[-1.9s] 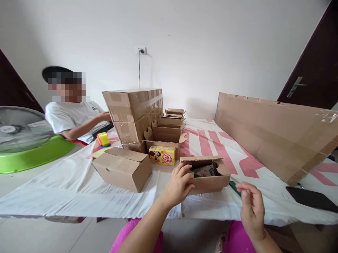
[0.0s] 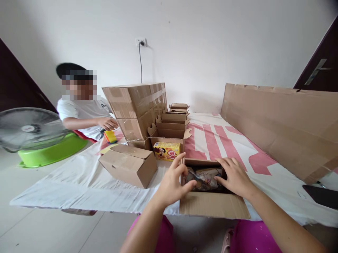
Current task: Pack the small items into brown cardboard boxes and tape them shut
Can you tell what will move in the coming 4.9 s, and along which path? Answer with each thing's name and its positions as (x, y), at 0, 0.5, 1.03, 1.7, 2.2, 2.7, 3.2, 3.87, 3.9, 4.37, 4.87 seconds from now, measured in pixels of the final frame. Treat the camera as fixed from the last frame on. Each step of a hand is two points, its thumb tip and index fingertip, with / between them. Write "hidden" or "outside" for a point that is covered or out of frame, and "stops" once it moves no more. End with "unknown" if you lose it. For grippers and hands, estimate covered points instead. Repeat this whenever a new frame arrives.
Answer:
small brown cardboard box: (207, 186) (203, 170) (206, 168) (185, 167) (192, 175) (192, 175) (192, 175) (192, 175) (187, 169) (178, 149) (172, 139)
white patterned snack packet: (205, 179) (201, 171) (201, 169) (251, 153) (248, 205) (209, 124) (238, 160) (230, 163) (230, 163) (222, 165) (212, 174)
left hand: (192, 180)/(187, 178) (180, 164)/(178, 161) (199, 187)/(203, 173) (172, 172)/(182, 166) (234, 213)/(221, 188) (205, 124)/(197, 122) (232, 243)/(247, 236) (195, 185)/(186, 169) (193, 182)/(182, 168) (183, 159)/(173, 153) (177, 165)/(174, 158)
right hand: (216, 175)/(215, 160) (212, 174)/(207, 165) (213, 169)/(211, 170) (260, 161)/(255, 155) (266, 210)/(273, 193) (214, 126)/(216, 129) (246, 167)/(239, 167) (239, 172)/(236, 171) (239, 172)/(236, 171) (231, 172)/(230, 168) (225, 178)/(224, 174)

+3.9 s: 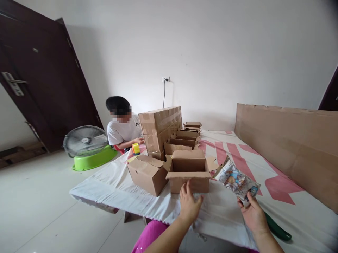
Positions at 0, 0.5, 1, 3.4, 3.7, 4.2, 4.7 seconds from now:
small brown cardboard box: (189, 174) (188, 162) (180, 154) stops
white patterned snack packet: (238, 181) (230, 182) (219, 190) (178, 163) stops
small brown cardboard box: (147, 174) (147, 174) (147, 174) (159, 177) (207, 191) (222, 194) (207, 191)
green utility knife: (276, 227) (276, 227) (276, 227) (276, 227) (276, 227) (266, 210) (267, 184)
left hand: (199, 196)/(190, 180) (192, 173)/(184, 166) (187, 178)/(185, 171) (181, 185)/(184, 181) (165, 170)/(166, 169) (182, 172)/(185, 170) (201, 193)/(202, 188)
right hand: (247, 191)/(245, 191) (239, 190)/(239, 187) (231, 195)/(231, 192) (174, 196)/(180, 173) (227, 211)/(225, 185) (252, 206)/(250, 199) (258, 190)/(263, 178)

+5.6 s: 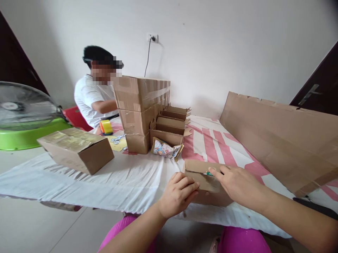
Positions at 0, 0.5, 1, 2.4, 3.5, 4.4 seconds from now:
small brown cardboard box: (207, 183) (214, 182) (207, 183) stops
green utility knife: (210, 174) (248, 171) (243, 198) (253, 202) stops
left hand: (197, 192)/(201, 185) (194, 184)/(198, 179) (178, 173)/(179, 169) (213, 216)/(218, 217) (192, 186)/(189, 192) (191, 195)/(195, 174)
right hand: (224, 179)/(210, 170) (256, 176)/(246, 166) (242, 201)/(241, 194) (225, 220)/(222, 229) (307, 218)/(317, 230) (219, 213)/(213, 196)

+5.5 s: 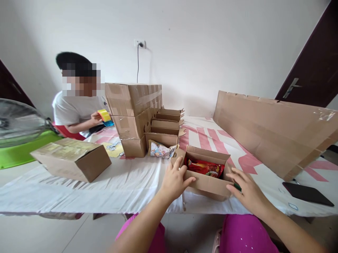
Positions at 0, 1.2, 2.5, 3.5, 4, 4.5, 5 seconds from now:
small brown cardboard box: (205, 174) (194, 168) (164, 158) (164, 158) (155, 158) (151, 159) (156, 156)
red snack packet: (205, 169) (228, 154) (222, 139) (178, 179) (163, 178) (141, 177) (157, 173)
left hand: (194, 178)/(187, 171) (181, 179)/(174, 174) (210, 142)/(207, 141) unknown
right hand: (230, 183)/(227, 175) (235, 165)/(239, 158) (235, 148)/(234, 143) (200, 192)/(194, 178) (194, 196)/(187, 183) (193, 196)/(187, 186) (193, 195)/(186, 187)

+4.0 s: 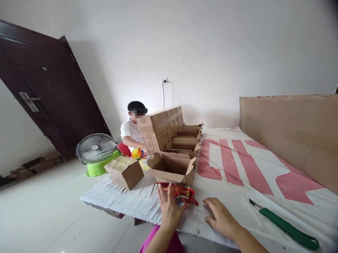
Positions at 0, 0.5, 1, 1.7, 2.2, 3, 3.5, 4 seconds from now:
small brown cardboard box: (172, 172) (170, 174) (175, 170) (185, 171) (184, 167) (181, 161) (186, 169) (186, 161)
red snack packet: (178, 193) (162, 190) (175, 188) (180, 189) (180, 188) (165, 178) (171, 190) (185, 182)
open brown cardboard box: (187, 135) (187, 135) (187, 135) (187, 135) (187, 135) (191, 140) (192, 125) (192, 125)
left hand: (184, 201)/(170, 184) (167, 194)/(157, 183) (176, 191)/(167, 177) (170, 179)/(169, 169) (165, 181)/(169, 166) (170, 180)/(171, 165) (171, 195)/(173, 173) (175, 180)/(174, 165)
right hand: (209, 219)/(202, 202) (209, 218)/(202, 205) (208, 217)/(201, 206) (206, 213)/(203, 197) (196, 139)/(197, 132) (192, 142)/(191, 137) (216, 173)/(216, 170) (204, 187)/(202, 177)

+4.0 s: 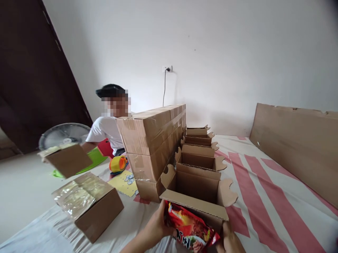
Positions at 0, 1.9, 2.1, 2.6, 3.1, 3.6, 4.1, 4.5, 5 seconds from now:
small brown cardboard box: (195, 197) (194, 170) stops
red snack packet: (190, 228) (189, 189) stops
cardboard box with shiny yellowish tape: (88, 204) (88, 204) (88, 204) outside outside outside outside outside outside
cardboard box with shiny yellowish tape: (66, 159) (66, 159) (72, 192) (98, 237) (129, 230) stops
left hand: (177, 235)/(174, 198) (85, 187)/(83, 183) (87, 189)/(84, 191) (132, 245)/(123, 228) outside/(146, 237) outside outside outside outside
right hand: (220, 243)/(215, 220) (216, 211)/(214, 211) (215, 211)/(214, 211) (216, 218)/(211, 206) outside unknown

